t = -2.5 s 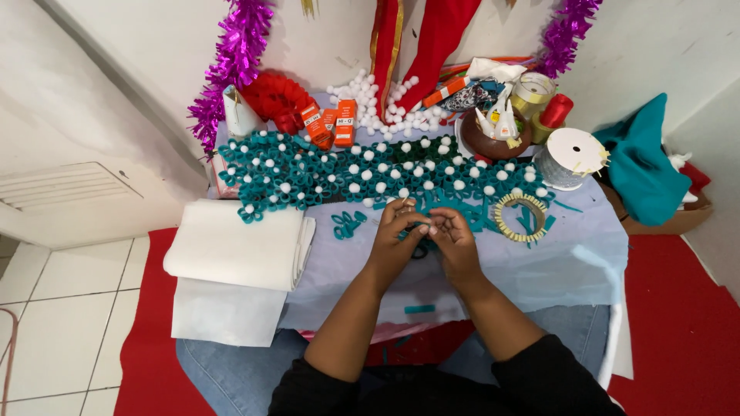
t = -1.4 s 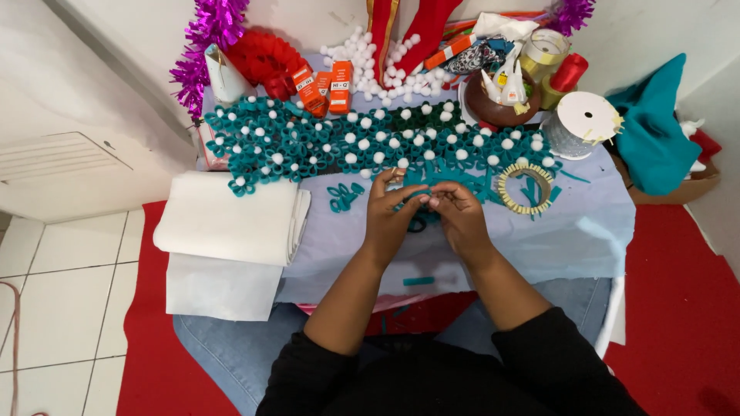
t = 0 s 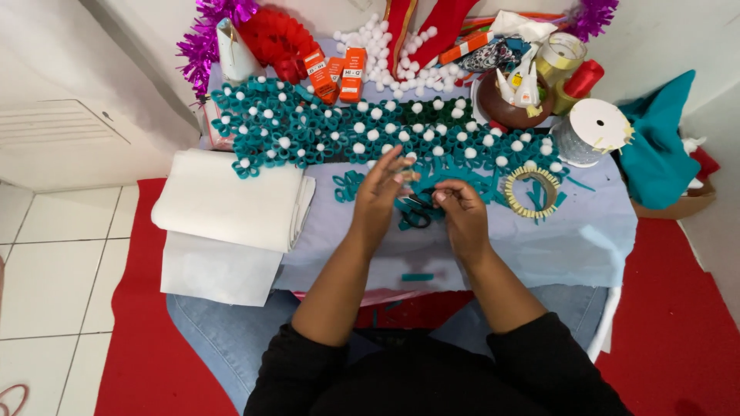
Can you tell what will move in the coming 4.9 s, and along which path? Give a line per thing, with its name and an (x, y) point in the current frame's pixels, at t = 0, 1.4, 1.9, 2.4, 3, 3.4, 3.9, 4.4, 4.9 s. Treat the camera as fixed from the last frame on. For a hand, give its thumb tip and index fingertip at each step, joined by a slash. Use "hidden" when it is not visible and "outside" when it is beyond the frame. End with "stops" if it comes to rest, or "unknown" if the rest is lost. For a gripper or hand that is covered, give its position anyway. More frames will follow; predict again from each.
small teal felt strip: (435, 191) (445, 189) (439, 167) (446, 165) (442, 182) (429, 182) stops
left hand: (399, 177)/(397, 147) (449, 205)/(453, 174) (423, 184)/(428, 161) (421, 184)/(424, 165) (418, 185)/(418, 165) (420, 188)/(420, 165) stops
right hand: (438, 194)/(437, 185) (445, 185)/(447, 188) (437, 166)/(448, 150) (451, 164)/(467, 142) (449, 178)/(469, 165) (434, 185)/(448, 172) (432, 185)/(449, 165) stops

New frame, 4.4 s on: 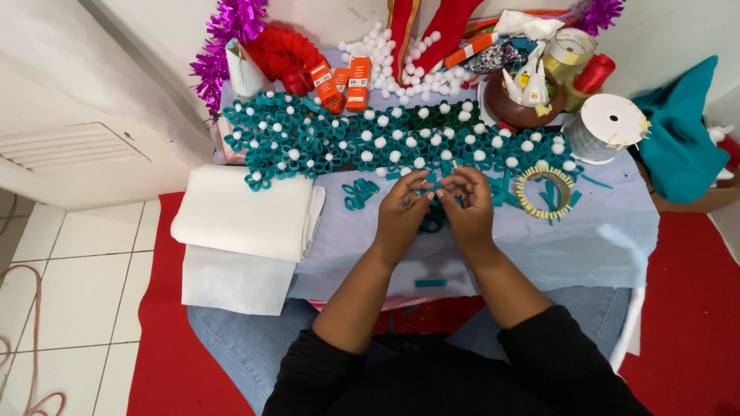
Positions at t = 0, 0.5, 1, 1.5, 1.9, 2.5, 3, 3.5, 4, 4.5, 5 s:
right hand: (438, 190)/(456, 167) (441, 189)/(456, 168) (439, 194)/(451, 170) (440, 191)/(444, 191) (435, 191)/(438, 196) (436, 187)/(436, 194) (435, 188)/(437, 196) (433, 188)/(431, 186) (434, 189)/(430, 181) (442, 185)/(439, 186) (436, 187)/(436, 188)

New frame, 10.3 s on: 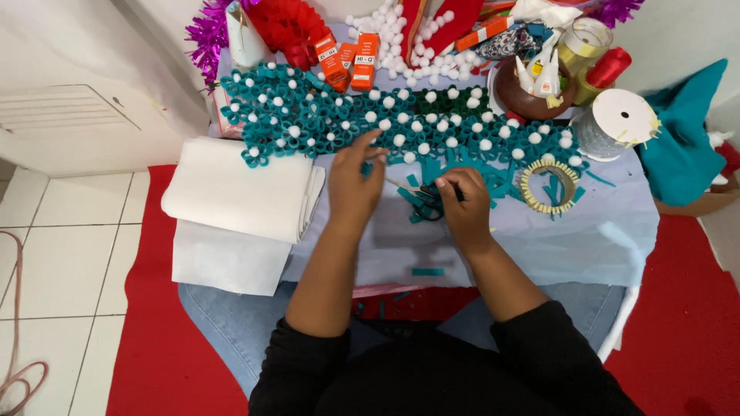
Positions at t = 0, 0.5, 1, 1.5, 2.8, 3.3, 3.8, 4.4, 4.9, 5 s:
small teal felt strip: (413, 180) (413, 180) (413, 183) (433, 176) (433, 178) stops
left hand: (380, 161)/(381, 134) (396, 166)/(403, 143) (403, 167)/(409, 155) (431, 178)/(432, 169) (428, 178)/(425, 170) (427, 179)/(427, 173) (419, 174)/(420, 171) (416, 174)/(419, 173) (421, 176)/(423, 176) (420, 177)/(425, 176)
right hand: (440, 174)/(436, 184) (419, 184)/(420, 174) (416, 195)/(419, 192) (438, 179)/(435, 176) (435, 181)/(437, 179) (438, 182)/(435, 178) (445, 178)/(441, 176) (435, 181)/(433, 181) stops

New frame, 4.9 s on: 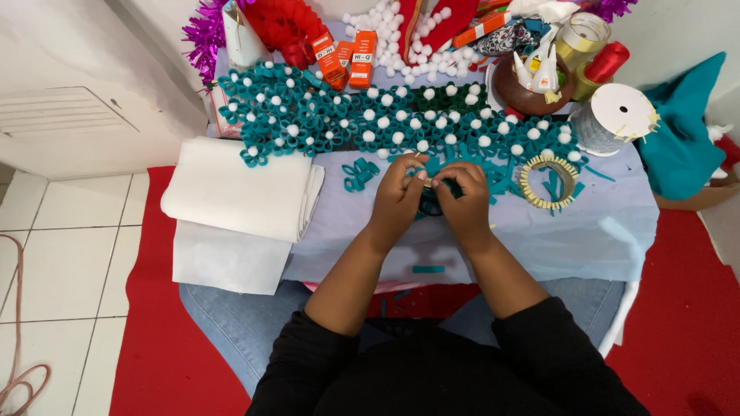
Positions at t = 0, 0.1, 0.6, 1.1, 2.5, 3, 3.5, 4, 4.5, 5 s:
left hand: (421, 171)/(424, 171) (421, 172)/(426, 171) (426, 171)/(427, 167) (425, 171)/(424, 168) (434, 180)/(433, 169) (433, 178)/(433, 168) stops
right hand: (434, 180)/(435, 180) (434, 179)/(434, 181) (444, 180)/(445, 178) (444, 183)/(441, 176) (448, 177)/(448, 160) (446, 178)/(446, 158) (445, 179)/(441, 170) (446, 180)/(440, 177) (446, 177)/(441, 179) (449, 171)/(446, 169)

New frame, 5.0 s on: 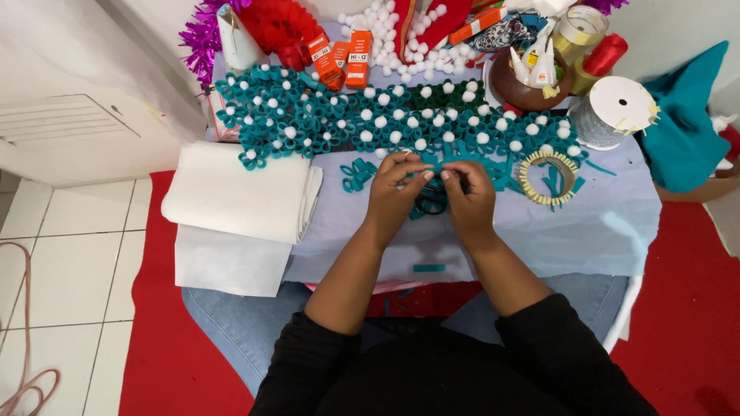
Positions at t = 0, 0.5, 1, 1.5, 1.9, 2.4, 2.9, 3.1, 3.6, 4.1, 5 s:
small teal felt strip: (436, 170) (437, 171) (436, 172) (435, 175) (359, 173) hidden hidden hidden hidden hidden hidden
small teal felt strip: hidden hidden hidden hidden (409, 176) (408, 174) (433, 168) (441, 170) (435, 172) (432, 173) (440, 175)
left hand: (429, 173)/(429, 165) (431, 174)/(431, 165) (432, 175)/(432, 166) (430, 174)/(430, 166) (398, 160)/(398, 155) (397, 166)/(401, 150) (421, 170)/(427, 161) (432, 175)/(433, 170) (428, 173)/(431, 174) (424, 174)/(435, 173) (433, 176)/(432, 177)
right hand: (445, 170)/(442, 168) (443, 171)/(443, 168) (440, 174)/(442, 170) (437, 177)/(440, 179) (439, 172)/(438, 171) (409, 178)/(412, 162) (443, 169)/(443, 164) (448, 170)/(452, 162) (444, 175)/(438, 167) (431, 179)/(434, 166) (447, 171)/(442, 170)

